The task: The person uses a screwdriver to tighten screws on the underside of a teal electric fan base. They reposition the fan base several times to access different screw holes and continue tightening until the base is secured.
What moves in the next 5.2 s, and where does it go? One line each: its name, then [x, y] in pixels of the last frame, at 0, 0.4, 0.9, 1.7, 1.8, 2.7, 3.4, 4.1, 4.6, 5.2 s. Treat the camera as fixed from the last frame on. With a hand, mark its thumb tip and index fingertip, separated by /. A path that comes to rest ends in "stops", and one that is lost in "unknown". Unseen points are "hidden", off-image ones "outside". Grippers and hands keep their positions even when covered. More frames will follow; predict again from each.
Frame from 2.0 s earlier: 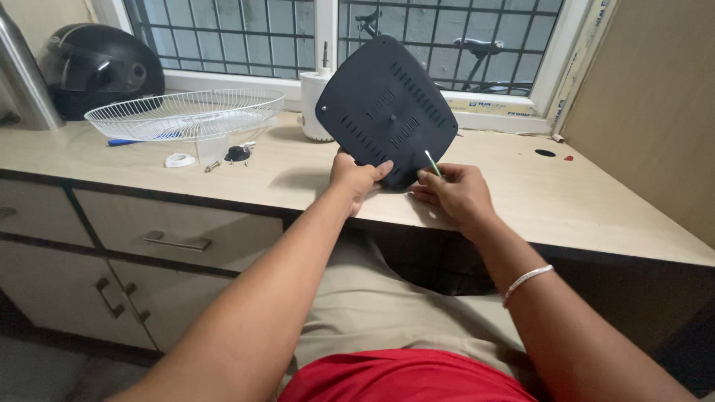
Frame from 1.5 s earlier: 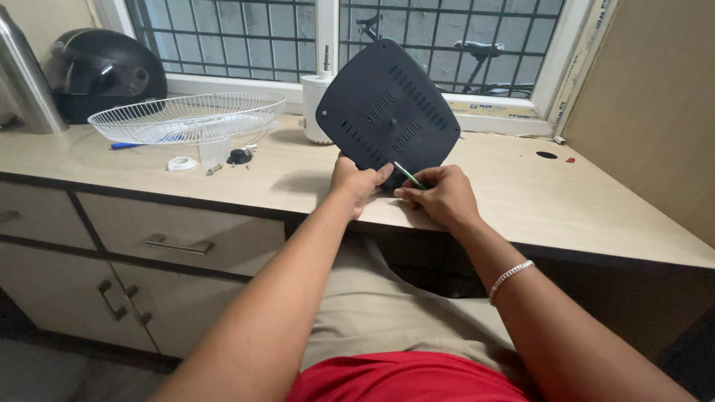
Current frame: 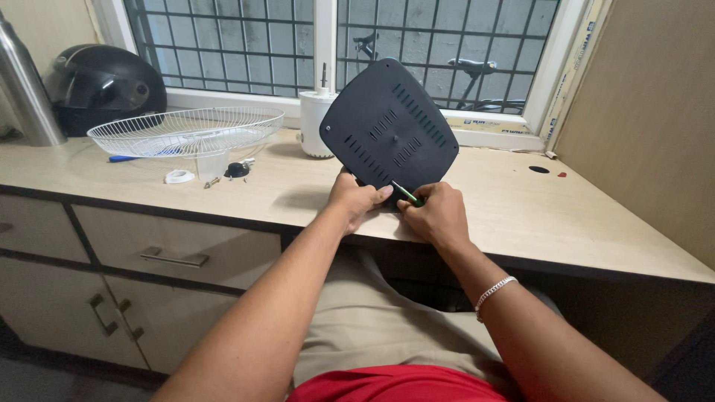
teal fan base with black underside: [389, 133] [387, 133] [388, 133] [374, 132] [375, 133] [375, 131] [373, 131] [378, 131] stops
green screwdriver: [408, 194] [407, 200] [406, 194] [417, 185] [414, 190] [420, 201] [419, 203] [417, 208] [418, 203] [417, 202]
left hand: [389, 189]/[383, 178] [388, 188]/[383, 177] [388, 190]/[378, 173] [380, 184]/[362, 164] [381, 185]/[361, 163] [380, 184]/[360, 166] [380, 183]/[361, 167] [382, 184]/[363, 167] [382, 184]/[362, 167] [382, 185]/[358, 163]
right hand: [401, 203]/[413, 200] [397, 207]/[405, 198] [398, 200]/[410, 200] [416, 192]/[421, 189] [419, 188]/[421, 193] [412, 197]/[414, 202] [403, 197]/[417, 201] [406, 204]/[422, 196] [406, 192]/[415, 200] [406, 195]/[414, 201]

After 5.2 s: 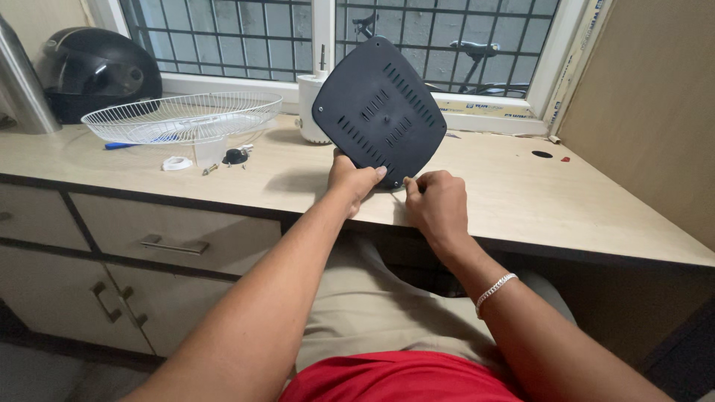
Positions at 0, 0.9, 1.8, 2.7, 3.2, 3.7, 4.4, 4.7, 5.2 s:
left hand: [383, 169]/[358, 147] [384, 170]/[370, 155] stops
right hand: [407, 180]/[414, 186] [398, 193]/[420, 182] [407, 187]/[417, 188] [399, 198]/[415, 185] [401, 195]/[419, 187] [408, 188]/[412, 187] [410, 191]/[411, 188] [408, 191]/[415, 194] [407, 189]/[413, 204]

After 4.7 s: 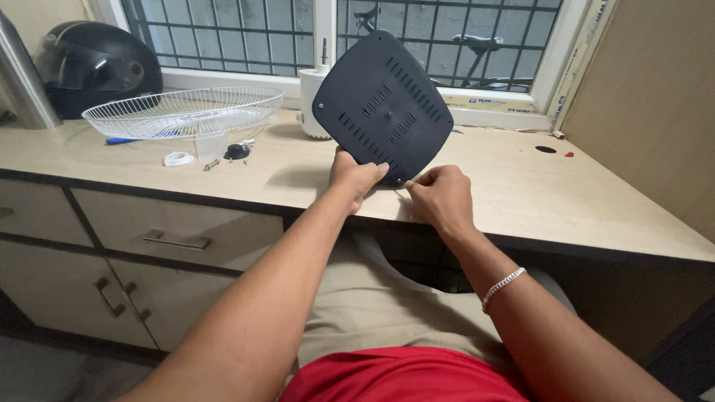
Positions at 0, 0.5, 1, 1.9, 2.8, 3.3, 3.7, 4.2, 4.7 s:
teal fan base with black underside: [382, 108] [384, 107] [384, 105] [390, 113] [390, 113] [390, 113] [390, 113] [391, 114] [420, 113]
green screwdriver: [414, 183] [416, 185] [466, 164] [456, 164] [456, 158] [440, 161] [444, 162] [466, 163] [454, 162]
small silver screw: [400, 181] [399, 181] [396, 180] [348, 173] [348, 173] [348, 173] [348, 173] [359, 138] [369, 105]
small silver screw: [246, 162] [246, 162] [246, 162] hidden [302, 147] [416, 163] [423, 174] hidden hidden
left hand: [385, 166]/[369, 145] [384, 167]/[369, 148] [383, 161]/[362, 134] [281, 146]/[268, 144] [307, 144]/[302, 140] [414, 160]/[415, 156] [427, 173]/[416, 151] [369, 167]/[331, 167] [391, 154]/[365, 136]
right hand: [410, 184]/[416, 187] [409, 182]/[415, 197] [440, 154]/[448, 168] [433, 172]/[447, 164] [442, 150]/[430, 169] [424, 163]/[418, 172] [429, 166]/[429, 178] [451, 160]/[442, 169] [439, 160]/[431, 173]

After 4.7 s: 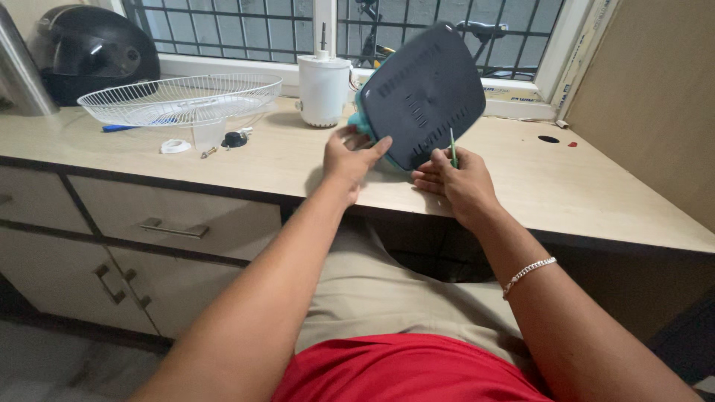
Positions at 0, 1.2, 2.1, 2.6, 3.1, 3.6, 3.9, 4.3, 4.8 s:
teal fan base with black underside: [419, 100] [419, 112] [422, 113] [421, 115] [425, 116] [419, 114] stops
green screwdriver: [454, 151] [435, 153] [433, 153] [474, 151] [498, 142] [495, 142] [494, 142] [498, 144] [502, 144]
small silver screw: [368, 93] [383, 75] [382, 73] [380, 78] [386, 75] [374, 73] stops
left hand: [389, 143]/[363, 125] [396, 149]/[378, 140] [388, 131]/[377, 139] [362, 124]/[358, 130] [369, 129]/[368, 123] [373, 133]/[359, 126] [373, 137]/[354, 130] [372, 137]/[352, 130] [387, 136]/[355, 122]
right hand: [439, 149]/[430, 162] [413, 163]/[414, 174] [412, 162]/[414, 174] [455, 147]/[451, 157] [478, 133]/[473, 143] [476, 139]/[471, 146] [475, 138]/[471, 146] [479, 137]/[475, 144] [485, 138]/[477, 144]

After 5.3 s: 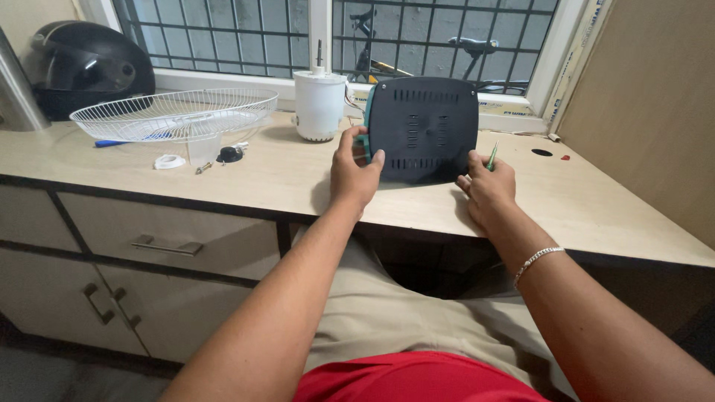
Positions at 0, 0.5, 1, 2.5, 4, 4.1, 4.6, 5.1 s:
green screwdriver: [492, 159] [489, 159] [486, 157] [408, 165] [404, 169] [404, 169] [407, 166] [428, 151]
left hand: [383, 155]/[367, 134] [369, 158]/[374, 115] [380, 149]/[369, 146] [386, 174]/[365, 154] [394, 174]/[379, 159] [396, 175]/[378, 157] [397, 168]/[379, 156] [403, 177]/[379, 156]
right hand: [473, 152]/[469, 160] [470, 155]/[468, 163] [464, 153]/[461, 161] [394, 182]/[400, 176] [395, 182]/[408, 185] [396, 180]/[408, 183] [398, 176]/[405, 181] [428, 157]/[435, 152]

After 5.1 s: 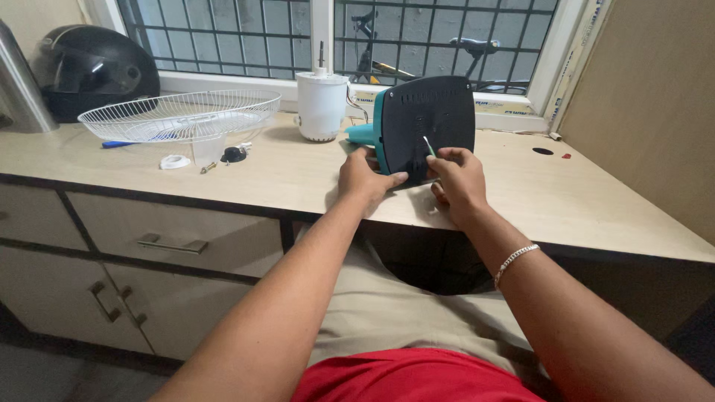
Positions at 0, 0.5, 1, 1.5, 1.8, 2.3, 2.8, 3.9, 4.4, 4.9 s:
green screwdriver: [431, 151] [425, 156] [421, 163] [437, 176] [448, 169] [441, 170] [431, 177] [423, 180] stops
left hand: [406, 177]/[382, 156] [404, 180]/[380, 160] [399, 174]/[372, 153] [398, 175]/[356, 126] [397, 179]/[383, 129] [398, 182]/[400, 165] stops
right hand: [431, 157]/[438, 152] [424, 162]/[427, 164] [421, 169]/[434, 163] [436, 163]/[423, 157] [428, 171]/[433, 160] [426, 167]/[437, 163] [410, 179]/[423, 174] [405, 181]/[416, 169] [407, 174]/[420, 187] [407, 176]/[419, 183]

